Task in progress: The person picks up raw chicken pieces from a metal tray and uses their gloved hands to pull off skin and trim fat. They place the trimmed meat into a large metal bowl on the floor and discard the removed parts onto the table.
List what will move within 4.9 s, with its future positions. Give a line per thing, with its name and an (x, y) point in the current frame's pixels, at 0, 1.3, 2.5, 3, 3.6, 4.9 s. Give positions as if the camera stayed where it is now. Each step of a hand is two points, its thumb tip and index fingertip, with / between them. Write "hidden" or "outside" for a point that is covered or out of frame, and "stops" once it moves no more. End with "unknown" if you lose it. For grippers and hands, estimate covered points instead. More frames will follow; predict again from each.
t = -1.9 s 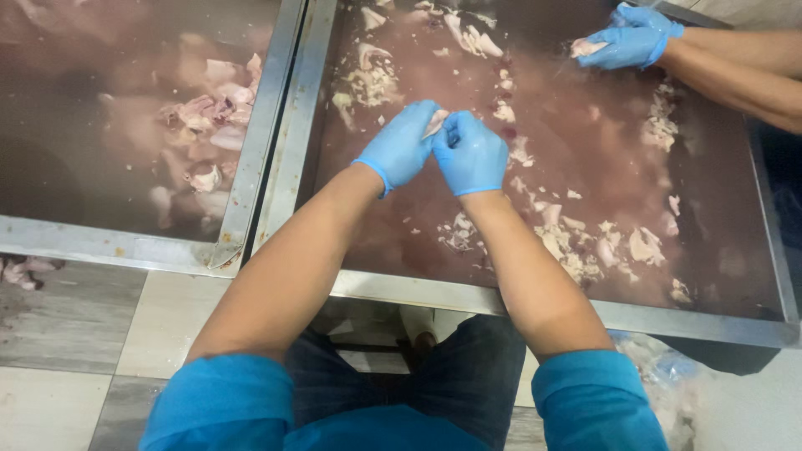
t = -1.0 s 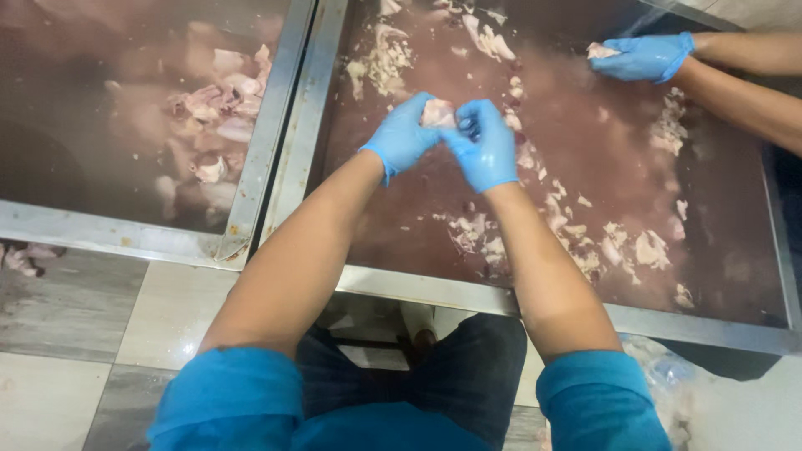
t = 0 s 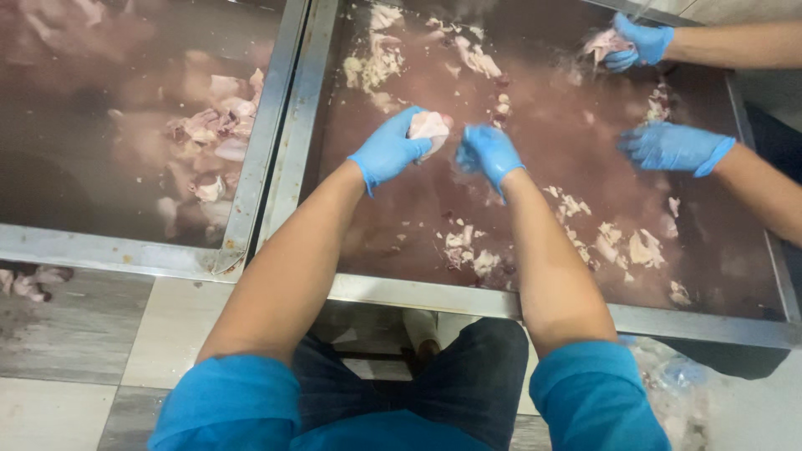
raw chicken piece with loose skin: hidden hidden (416, 136) (419, 158) (418, 140) (409, 124)
left hand: (435, 142)/(438, 129) (308, 64)/(255, 50) (424, 123)/(424, 130) (433, 170)/(450, 155) (423, 166)/(425, 149) (423, 144)/(424, 122)
right hand: (467, 132)/(465, 144) (411, 272)/(422, 269) (429, 146)/(430, 136) (428, 148)/(423, 135) (442, 128)/(447, 131) (439, 132)/(439, 131)

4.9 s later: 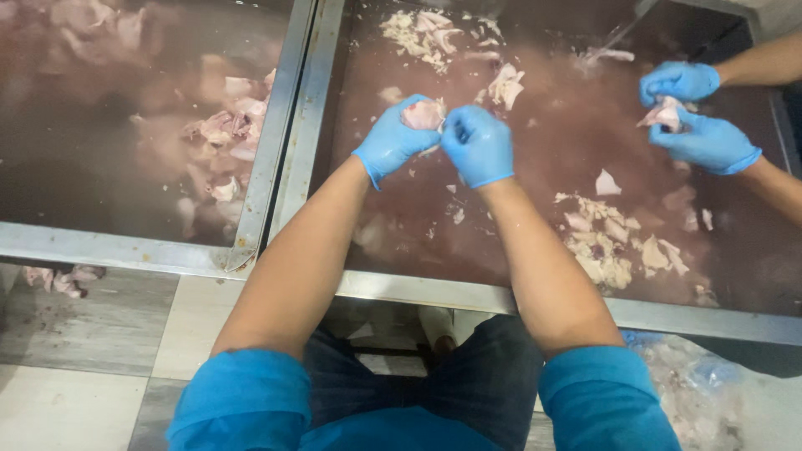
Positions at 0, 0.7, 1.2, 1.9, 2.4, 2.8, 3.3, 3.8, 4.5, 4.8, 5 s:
raw chicken piece with loose skin: (424, 116) (426, 115) (425, 123) (441, 152) (433, 129) (435, 130) (438, 132) (413, 117) (421, 124) stops
left hand: (438, 136)/(439, 114) (441, 137)/(439, 111) (430, 141)/(437, 122) (444, 163)/(457, 155) (444, 147)/(451, 129) (442, 145)/(448, 123) (439, 151)/(450, 129) (402, 102)/(415, 104) (425, 127)/(431, 114) (434, 140)/(436, 117) (434, 140)/(431, 133)
right hand: (454, 124)/(454, 123) (444, 128)/(448, 124) (462, 120)/(466, 111) (457, 121)/(457, 123) (443, 141)/(449, 134) (482, 111)/(486, 119) (472, 125)/(473, 126) (502, 140)/(486, 144) (490, 153)/(485, 157) (446, 130)/(449, 113) (436, 134)/(443, 125)

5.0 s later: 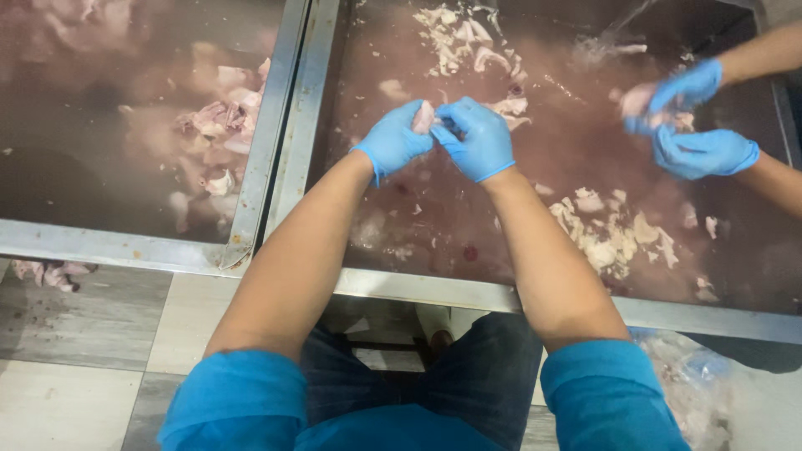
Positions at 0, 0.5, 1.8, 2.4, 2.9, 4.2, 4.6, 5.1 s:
raw chicken piece with loose skin: (424, 119) (428, 121) (439, 134) (430, 135) (431, 127) (409, 110) (259, 62) hidden
left hand: (430, 133)/(428, 126) (433, 141)/(443, 122) (438, 146)/(451, 124) (420, 146)/(442, 125) (416, 144)/(444, 117) (415, 100)/(415, 98) (254, 54)/(292, 36) (297, 34)/(322, 35)
right hand: (433, 127)/(440, 118) (444, 131)/(454, 118) (460, 106)/(463, 117) (446, 119)/(446, 126) (512, 127)/(510, 141) (436, 144)/(450, 141) (433, 211)/(437, 205) (409, 260)/(415, 260)

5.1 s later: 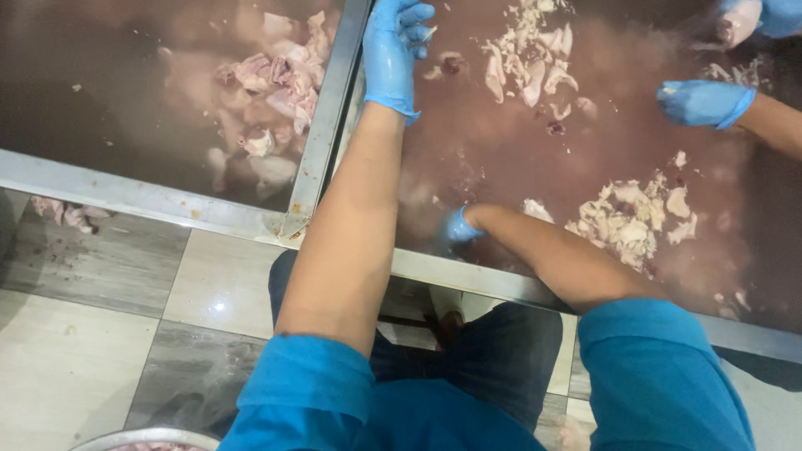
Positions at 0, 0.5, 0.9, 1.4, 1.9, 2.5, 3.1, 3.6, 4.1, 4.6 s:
raw chicken drumstick: hidden hidden (487, 138) (513, 92) (488, 93) (506, 117) (498, 123) (526, 88) (516, 101) (511, 125)
left hand: outside/(413, 4) (403, 8)/(421, 11) (453, 34)/(467, 51) (512, 117)/(511, 105) (475, 98)/(492, 104) (491, 114)/(508, 107) (491, 106)/(479, 128) (512, 100)/(505, 130) (514, 117)/(517, 114) (497, 131)/(500, 132)
right hand: (442, 243)/(445, 244) (392, 246)/(381, 238) (483, 135)/(467, 116) (573, 102)/(539, 101) (550, 122)/(525, 112) (547, 97)/(532, 103) (491, 150)/(505, 93) (517, 102)/(550, 87) (509, 126)/(538, 109) (546, 109)/(546, 81)

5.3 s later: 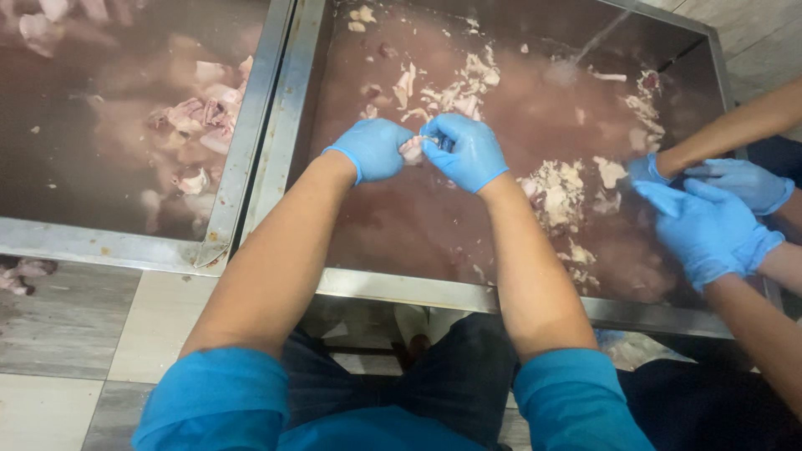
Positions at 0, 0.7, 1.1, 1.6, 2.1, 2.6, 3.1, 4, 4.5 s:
raw chicken drumstick: (411, 149) (415, 138) (411, 138) (408, 139) (406, 140) (399, 147) (417, 132) (417, 138) (411, 145)
left hand: (409, 154)/(407, 156) (424, 156)/(406, 164) (417, 157)/(409, 152) (407, 160)/(407, 150) (407, 156)/(404, 152) (408, 170)/(401, 162) (426, 151)/(432, 144) (424, 160)/(430, 156) (431, 169)/(424, 169)
right hand: (426, 144)/(428, 133) (462, 127)/(459, 129) (451, 157)/(447, 161) (428, 143)/(423, 134) (445, 129)/(444, 131) (404, 150)/(396, 152) (474, 113)/(478, 127) (440, 147)/(437, 136) (425, 150)/(414, 156)

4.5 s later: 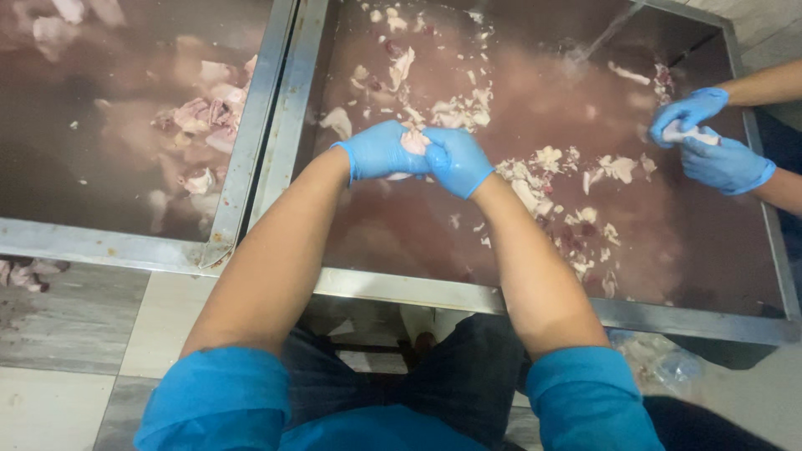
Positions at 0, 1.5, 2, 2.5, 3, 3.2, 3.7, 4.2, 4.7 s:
raw chicken drumstick: (414, 145) (400, 152) (359, 85) hidden hidden hidden hidden hidden hidden
plump raw chicken piece: hidden hidden hidden hidden (437, 154) (421, 157) (403, 129) (411, 139) (413, 138)
left hand: (434, 169)/(427, 169) (413, 160)/(411, 152) (381, 99)/(375, 87) (309, 56)/(245, 43) (428, 128)/(424, 169) (426, 121)/(437, 140) (405, 127)/(408, 105) (419, 122)/(424, 123) (405, 116)/(421, 115)
right hand: (428, 150)/(418, 156) (453, 138)/(433, 142) (432, 186)/(438, 187) (408, 277)/(417, 276) (430, 174)/(424, 161) (421, 177)/(418, 140) (458, 142)/(444, 144) (438, 128)/(433, 122) (440, 133)/(437, 140)

